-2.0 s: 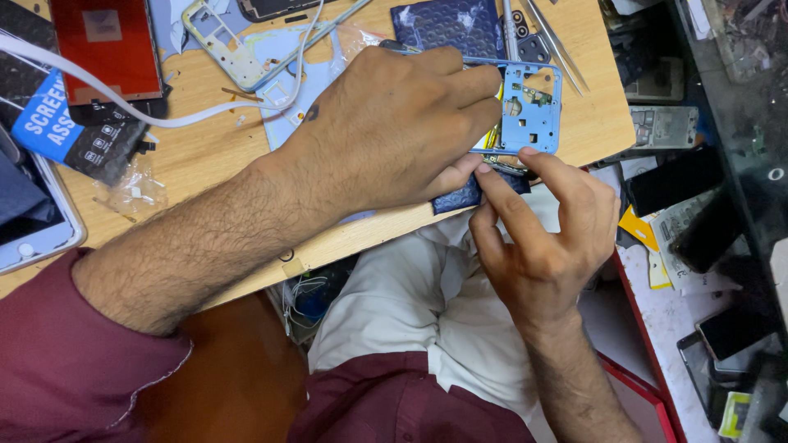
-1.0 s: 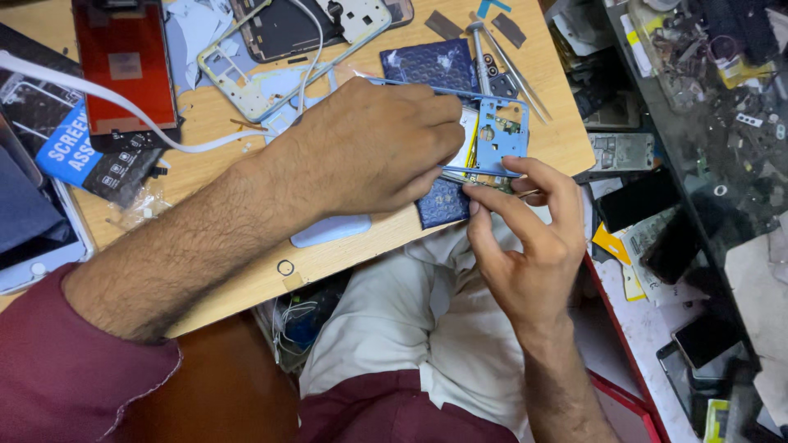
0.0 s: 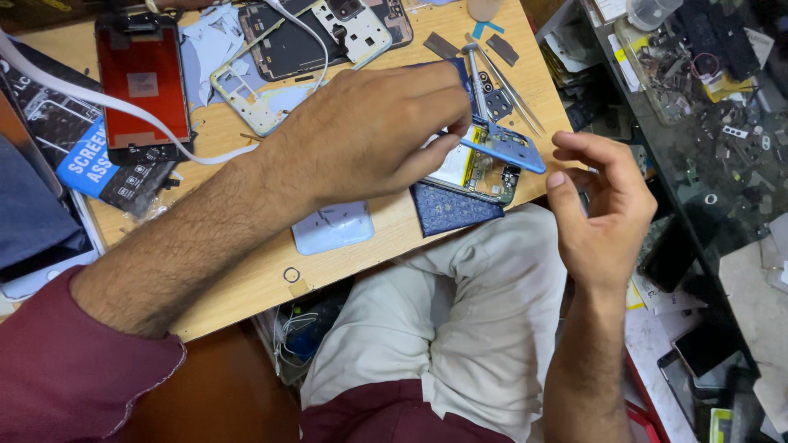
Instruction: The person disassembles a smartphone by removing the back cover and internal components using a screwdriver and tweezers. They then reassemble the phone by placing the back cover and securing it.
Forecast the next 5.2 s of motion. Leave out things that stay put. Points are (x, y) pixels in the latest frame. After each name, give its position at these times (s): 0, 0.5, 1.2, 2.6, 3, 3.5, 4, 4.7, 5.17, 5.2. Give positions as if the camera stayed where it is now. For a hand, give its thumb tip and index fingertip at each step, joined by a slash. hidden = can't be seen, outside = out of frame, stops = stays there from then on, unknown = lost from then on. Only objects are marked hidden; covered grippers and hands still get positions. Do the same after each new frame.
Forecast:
blue phone midframe: (474, 138) (511, 100) (546, 92) (535, 97) (541, 96) (557, 106) (533, 122) (489, 149) (460, 157) (460, 157)
left hand: (453, 139)/(449, 119) (462, 95)/(465, 63) (460, 158)/(469, 165) (478, 169)/(489, 158) (475, 163)/(495, 146) (489, 181)/(503, 171) (497, 166)/(500, 133) (507, 181)/(498, 143) (499, 174)/(492, 151) (501, 171)/(493, 148)
right hand: (553, 168)/(566, 144) (552, 117)/(561, 113) (578, 154)/(587, 146) (576, 160)/(594, 156) (577, 162)/(597, 156) (528, 179)/(544, 160) (520, 169)/(546, 160) (500, 185)/(541, 174) (493, 182)/(535, 172) (493, 182)/(534, 169)

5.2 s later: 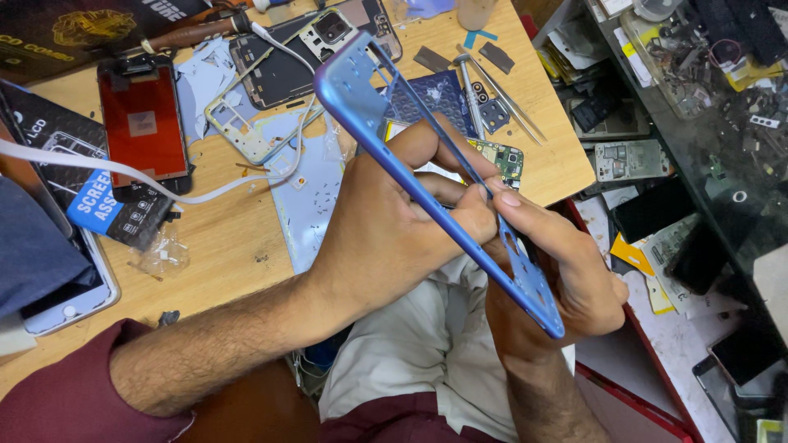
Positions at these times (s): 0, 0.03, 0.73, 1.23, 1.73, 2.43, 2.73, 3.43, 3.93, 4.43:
blue phone midframe: (443, 185) (443, 185) (510, 111) (486, 62) (449, 48) (430, 57) stops
left hand: (485, 200)/(478, 175) (486, 197)/(479, 173) (459, 173)/(446, 149) (412, 116)/(384, 112) (339, 109)/(317, 67) (196, 83)/(184, 64) (235, 81)/(224, 62) (254, 98)/(245, 67) (383, 160)/(377, 133) (439, 214)/(446, 178)
right hand: (480, 207)/(523, 196) (480, 207)/(522, 193) (540, 191)/(535, 166) (539, 104)/(523, 97) (496, 84)/(514, 53) (394, 76)/(390, 51) (300, 144)/(306, 126) (296, 145)/(304, 126) (535, 149)/(540, 118) (499, 168)/(502, 158)

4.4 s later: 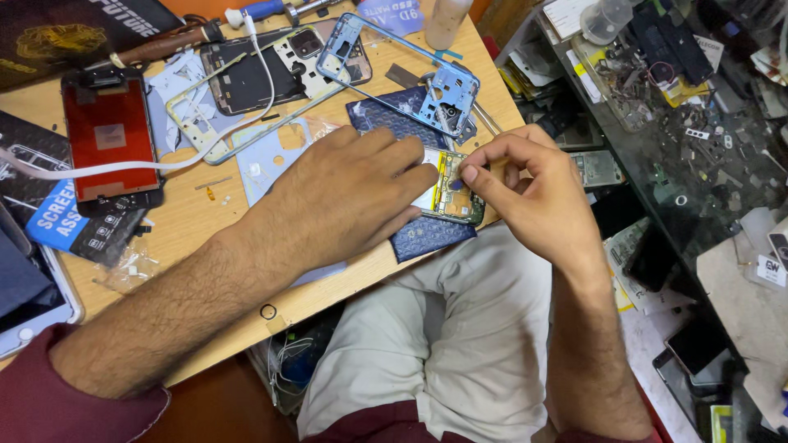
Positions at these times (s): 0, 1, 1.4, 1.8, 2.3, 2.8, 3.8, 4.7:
blue phone midframe: (400, 76) (400, 76) (400, 76) (400, 76) (400, 76) (401, 74) (417, 76) (446, 121)
left hand: (413, 218)/(417, 183) (431, 251)/(445, 184) (433, 252)/(444, 184) (431, 255)/(441, 183) (427, 262)/(430, 207) (440, 268)/(438, 192) (344, 77)/(318, 12) (363, 109)/(360, 82)
right hand: (466, 173)/(469, 165) (473, 171)/(463, 152) (474, 175)/(460, 157) (467, 187)/(456, 163) (494, 172)/(468, 155) (479, 95)/(478, 73) (481, 102)/(496, 53) (518, 143)/(533, 142)

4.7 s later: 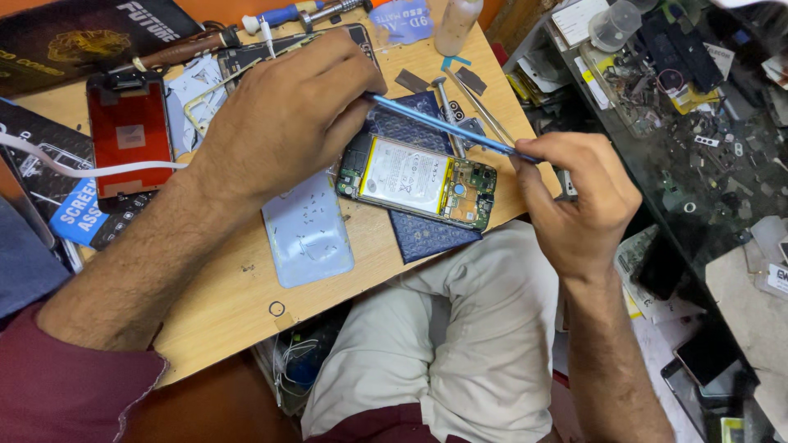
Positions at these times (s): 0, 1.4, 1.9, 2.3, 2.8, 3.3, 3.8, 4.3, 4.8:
blue phone midframe: (449, 127) (421, 174) (420, 178) (420, 180) (425, 196) (456, 190) (490, 199) (501, 185) (469, 177)
opened phone with battery: (415, 180) (415, 180) (419, 171) (417, 175) (422, 193) (455, 191) (485, 207) (496, 200) (476, 187)
left hand: (369, 114)/(366, 88) (377, 219)/(378, 143) (388, 210)/(398, 137) (397, 219)/(401, 138) (404, 231)/(391, 151) (433, 236)/(420, 140) (471, 258)/(428, 159) (461, 225)/(414, 184) (402, 189)/(426, 101)
right hand: (521, 149)/(534, 148) (480, 233)/(480, 211) (480, 223)/(483, 193) (480, 191)/(488, 163) (470, 244)/(510, 195) (516, 234)/(558, 190) (527, 239)/(576, 172) (510, 184)/(529, 118) (463, 176)/(425, 135)

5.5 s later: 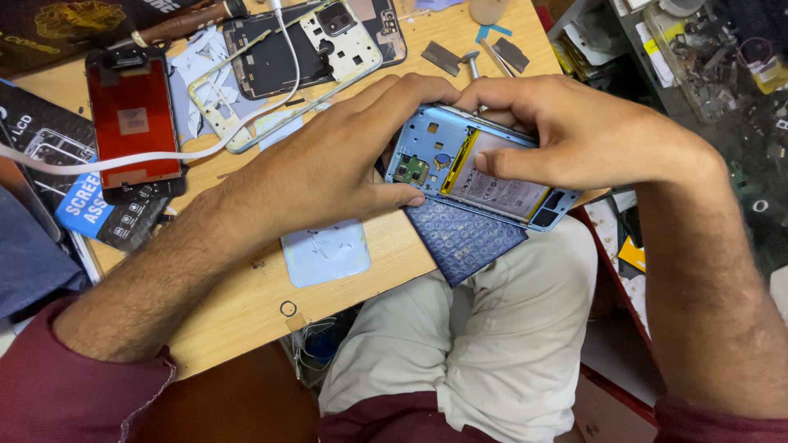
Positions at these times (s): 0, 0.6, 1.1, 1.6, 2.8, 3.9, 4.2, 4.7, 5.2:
opened phone with battery: (495, 180) (488, 174) (489, 171) (483, 167) (483, 172) (486, 170) (486, 171) (494, 165) (504, 168)
left hand: (417, 202)/(449, 97) (420, 202)/(442, 104) (420, 204)/(441, 108) (420, 158)/(433, 111) (422, 152)/(441, 108) (424, 152)/(445, 103) (429, 152)/(445, 107) (433, 195)/(450, 103) (429, 192)/(444, 110)
right hand: (483, 165)/(450, 125) (489, 173)/(490, 111) (484, 219)/(476, 188) (485, 220)/(471, 185) (469, 228)/(454, 212) (483, 216)/(487, 161) (483, 217)/(486, 149) (479, 216)/(482, 172) (569, 172)/(585, 165)

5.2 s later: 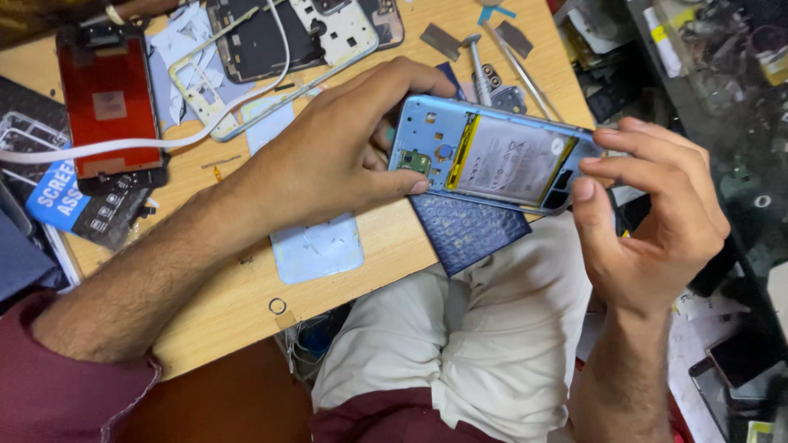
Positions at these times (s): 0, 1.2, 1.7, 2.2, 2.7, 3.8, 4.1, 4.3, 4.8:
metal tweezers: (522, 74) (651, 175) (576, 197) (527, 231) (525, 233) (534, 228) stops
left hand: (426, 185)/(443, 97) (424, 188)/(444, 104) (424, 187)/(441, 103) (428, 186)/(442, 99) (425, 186)/(440, 100) (424, 192)/(476, 110) (429, 211)/(482, 104) (430, 221)/(477, 103) (435, 200)/(472, 111)
right hand: (573, 165)/(590, 158) (652, 202)/(659, 157) (514, 215)/(572, 184) (490, 215)/(515, 211) (486, 214)/(508, 212) (487, 214)/(509, 208) (486, 216)/(509, 210) stops

